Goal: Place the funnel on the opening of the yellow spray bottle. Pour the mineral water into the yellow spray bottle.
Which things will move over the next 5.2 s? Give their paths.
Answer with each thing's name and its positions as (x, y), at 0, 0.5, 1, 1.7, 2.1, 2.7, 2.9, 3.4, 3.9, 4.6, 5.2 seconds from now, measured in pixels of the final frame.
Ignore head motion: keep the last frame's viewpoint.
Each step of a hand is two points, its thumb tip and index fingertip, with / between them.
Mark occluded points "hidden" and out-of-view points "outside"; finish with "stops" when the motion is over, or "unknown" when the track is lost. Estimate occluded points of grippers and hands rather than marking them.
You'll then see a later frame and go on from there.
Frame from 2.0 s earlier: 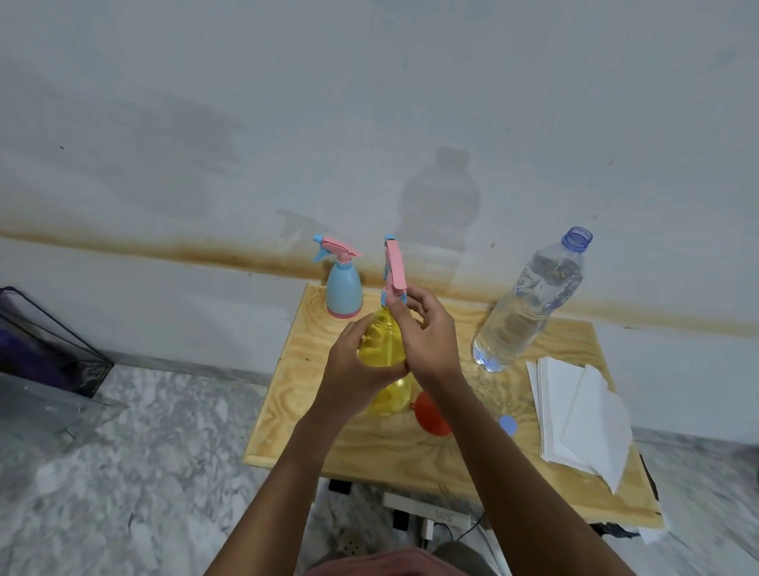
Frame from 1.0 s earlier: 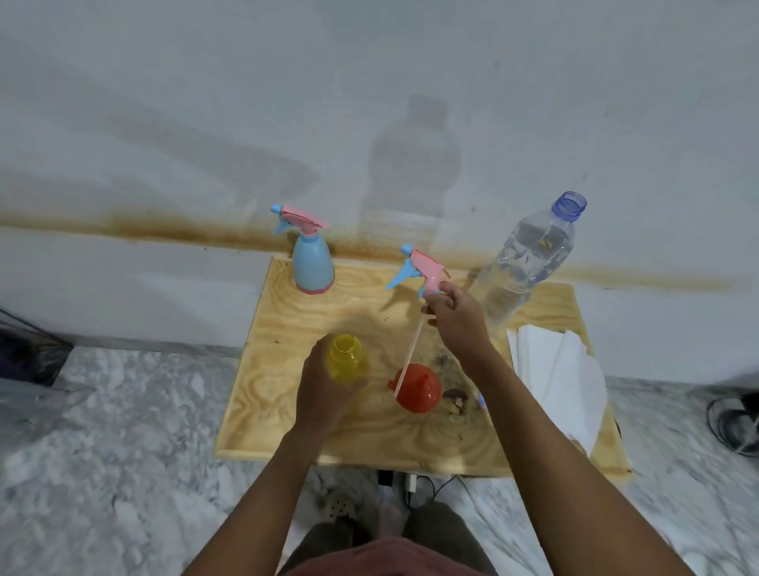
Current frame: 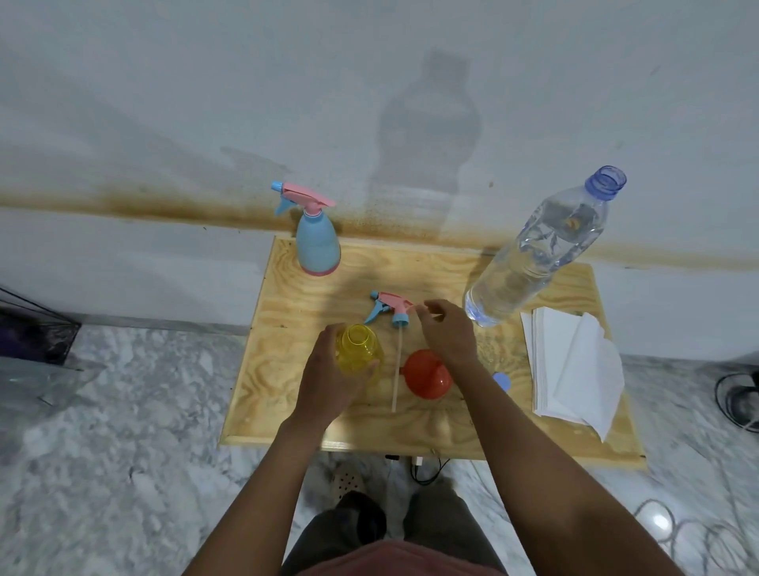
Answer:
yellow spray bottle body: (357, 352) (361, 349) (366, 344) (374, 355) stops
red funnel: (427, 373) (426, 370) (454, 346) (377, 313) (373, 318) (372, 319) (380, 317) (392, 316) (388, 316) (377, 316) (379, 318)
left hand: (379, 364)/(354, 332) (388, 364)/(356, 327) (401, 366)/(359, 318) (357, 300)/(355, 287) (352, 295)/(351, 310) (347, 306)/(361, 315) (355, 304)/(370, 318) (370, 302)/(382, 328) (364, 299)/(368, 294) (358, 307)/(361, 292) (357, 310)/(358, 294)
right hand: (417, 303)/(423, 304) (434, 361)/(438, 358) (477, 318)/(466, 325) (416, 280)/(398, 282) (396, 312)/(390, 306) (406, 307)/(386, 314) (416, 302)/(391, 314) (450, 302)/(431, 305) (556, 253)/(619, 220) (535, 236)/(585, 198) (544, 236)/(609, 172)

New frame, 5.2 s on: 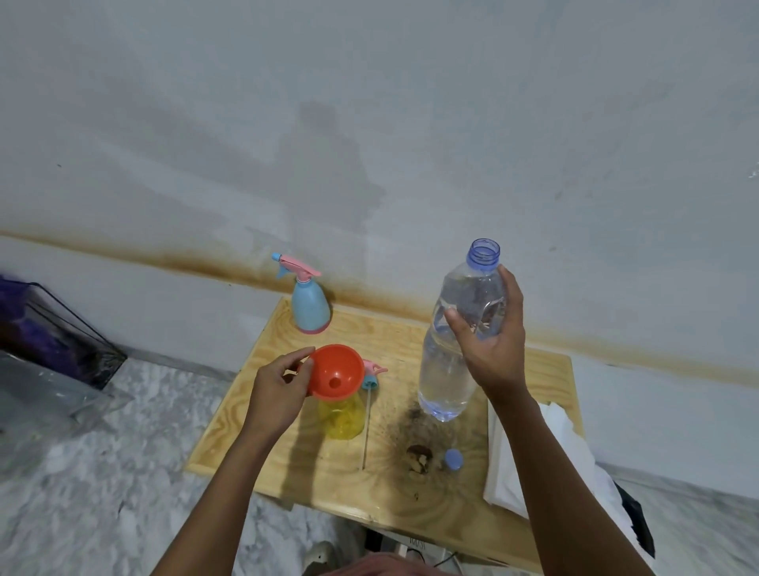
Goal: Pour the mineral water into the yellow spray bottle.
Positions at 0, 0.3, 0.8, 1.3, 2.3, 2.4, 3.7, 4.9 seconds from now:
clear mineral water bottle: (460, 335) (438, 373) (433, 447) (429, 472) (430, 477) (431, 476) (425, 467) (452, 321)
right hand: (447, 311)/(493, 266) (421, 343)/(455, 291) (393, 397)/(401, 342) (378, 415)/(380, 368) (376, 419)/(374, 377) (376, 417)/(373, 377) (368, 420)/(372, 375) (439, 296)/(481, 269)

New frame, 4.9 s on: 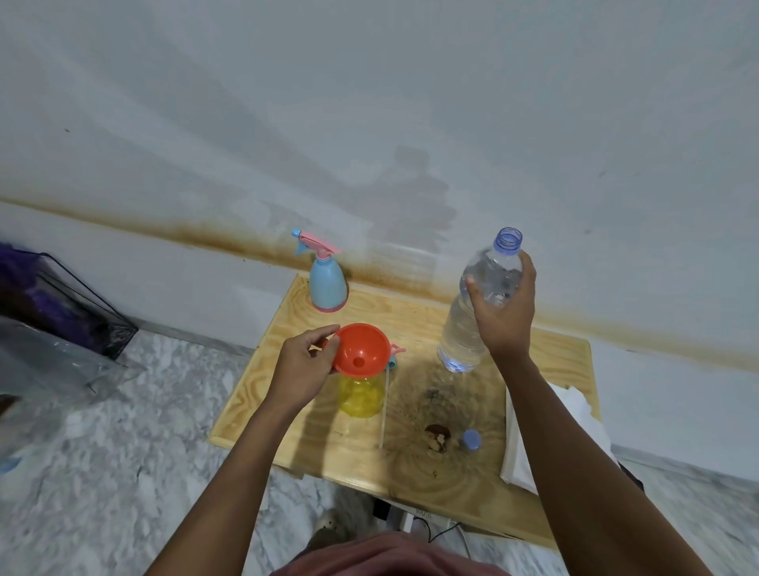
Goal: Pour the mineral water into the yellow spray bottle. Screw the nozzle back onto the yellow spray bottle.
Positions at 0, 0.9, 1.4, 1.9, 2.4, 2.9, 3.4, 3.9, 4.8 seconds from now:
yellow spray bottle body: (362, 393) (362, 393) (358, 386) (359, 384) (359, 385) (352, 381) (330, 358) (327, 364) (328, 366)
pink and blue spray nozzle with tube: (395, 353) (395, 353) (395, 353) (395, 353) (382, 348) (390, 318) (443, 233) (380, 268) (344, 287)
red funnel: (361, 350) (356, 356) (405, 359) (419, 390) (408, 392) stops
left hand: (335, 336)/(338, 324) (332, 336)/(340, 325) (362, 389)/(359, 348) (370, 390)/(362, 354) (373, 408)/(361, 363) (365, 402)/(356, 363) (344, 384)/(331, 341) (340, 387)/(324, 340) (346, 383)/(337, 341)
right hand: (469, 278)/(513, 252) (382, 347)/(381, 344) (439, 355)/(437, 346) (449, 404)/(447, 394) (388, 352)/(399, 352) (386, 330)/(389, 343) (415, 255)/(412, 246) (360, 292)/(363, 278) (334, 313)/(339, 303)

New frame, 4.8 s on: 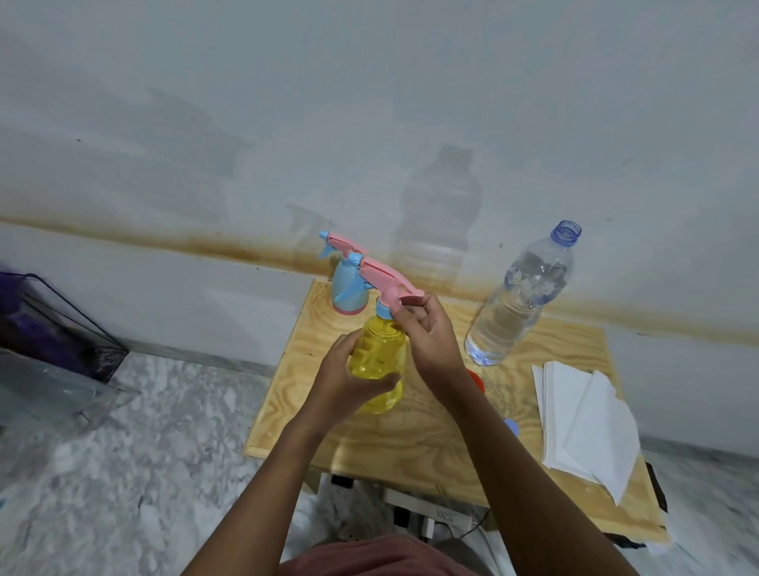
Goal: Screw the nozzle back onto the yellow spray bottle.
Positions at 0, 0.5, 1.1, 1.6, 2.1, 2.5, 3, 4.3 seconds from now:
yellow spray bottle body: (378, 361) (380, 358) (385, 360) (390, 363) (398, 386) (437, 412) (432, 420) (398, 332)
pink and blue spray nozzle with tube: (387, 281) (394, 272) (385, 281) (380, 280) (399, 289) (394, 322) (386, 340) (397, 275)
left hand: (400, 375)/(384, 335) (402, 370)/(386, 333) (407, 370)/(393, 338) (412, 374)/(397, 348) (416, 401)/(412, 365) (351, 397)/(317, 369) (352, 413)/(317, 384) (420, 352)/(387, 317)
right hand: (392, 304)/(394, 295) (389, 304)/(395, 297) (381, 305)/(393, 291) (384, 305)/(381, 292) (371, 300)/(362, 289) (377, 327)/(374, 327) (364, 337)/(367, 351) (396, 293)/(403, 283)

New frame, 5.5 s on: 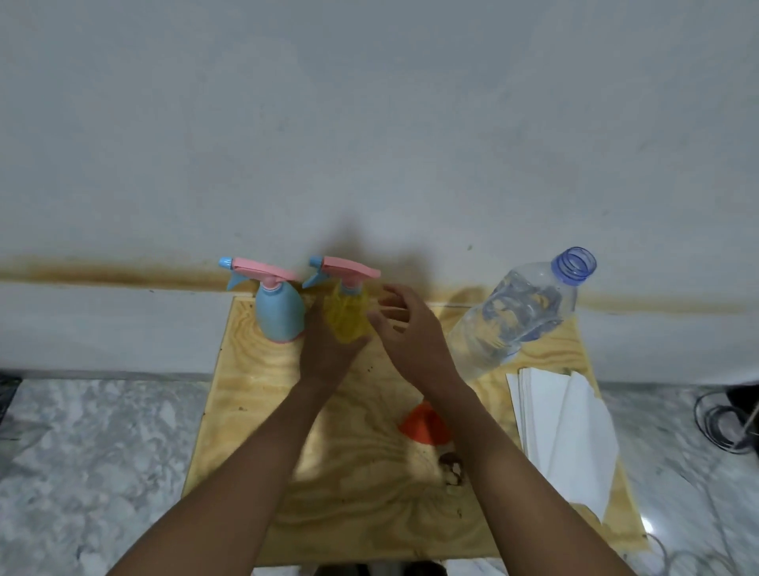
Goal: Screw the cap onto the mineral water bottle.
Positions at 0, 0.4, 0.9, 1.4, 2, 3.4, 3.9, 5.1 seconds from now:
clear mineral water bottle: (512, 317) (512, 317) (509, 321) (511, 326) (508, 324) (510, 328) (519, 331) (497, 318)
blue bottle cap: hidden (503, 472) (488, 463) (644, 328) (601, 268) (602, 269) (612, 273) (558, 260)
left hand: (372, 321)/(339, 308) (483, 385)/(425, 330) (561, 313)/(520, 265) (553, 315)/(520, 264) (549, 316)/(517, 267) (549, 314)/(518, 263) (549, 314)/(516, 264) (458, 403)/(422, 394)
right hand: (370, 311)/(382, 285) (512, 430)/(511, 416) (485, 461)/(480, 441) (609, 327)/(611, 301) (562, 269)/(560, 242) (565, 272)/(559, 224) (563, 267)/(562, 230) (504, 348)/(530, 298)

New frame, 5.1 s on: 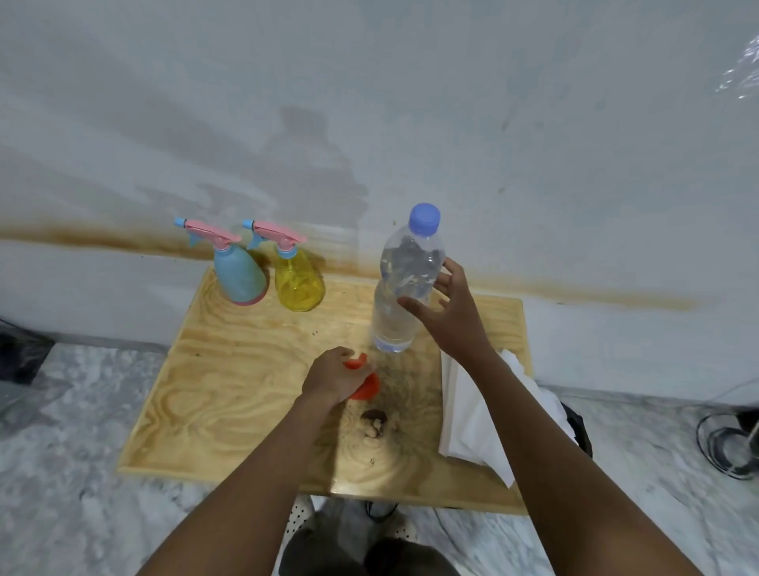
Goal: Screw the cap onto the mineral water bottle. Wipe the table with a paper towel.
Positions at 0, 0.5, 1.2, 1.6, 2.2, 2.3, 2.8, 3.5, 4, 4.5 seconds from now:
red funnel: (362, 380) (361, 390) (337, 318) (349, 293) stops
clear mineral water bottle: (406, 281) (406, 279) (410, 268) (407, 232) (405, 237) stops
blue bottle cap: (425, 219) (424, 218) (431, 195) (425, 160) (420, 169) stops
white paper towel: (507, 418) (507, 418) (507, 418) (507, 418) (507, 418) (507, 418) (507, 418) (507, 414) (540, 401) (596, 369)
left hand: (376, 360)/(353, 355) (381, 379)/(357, 383) (343, 313)/(335, 314) (361, 295)/(338, 281) (368, 303)/(343, 286) (371, 306)/(345, 287) (432, 417)/(417, 384) (470, 421)/(468, 395) (464, 420)/(465, 397) (467, 415)/(467, 392)
right hand: (398, 302)/(427, 262) (401, 294)/(425, 260) (403, 263)/(434, 254) (396, 227)/(429, 219) (391, 242)/(421, 221) (406, 253)/(438, 225) (520, 410)/(525, 405) (531, 414)/(538, 414) (568, 397)/(562, 402) (627, 357)/(620, 360)

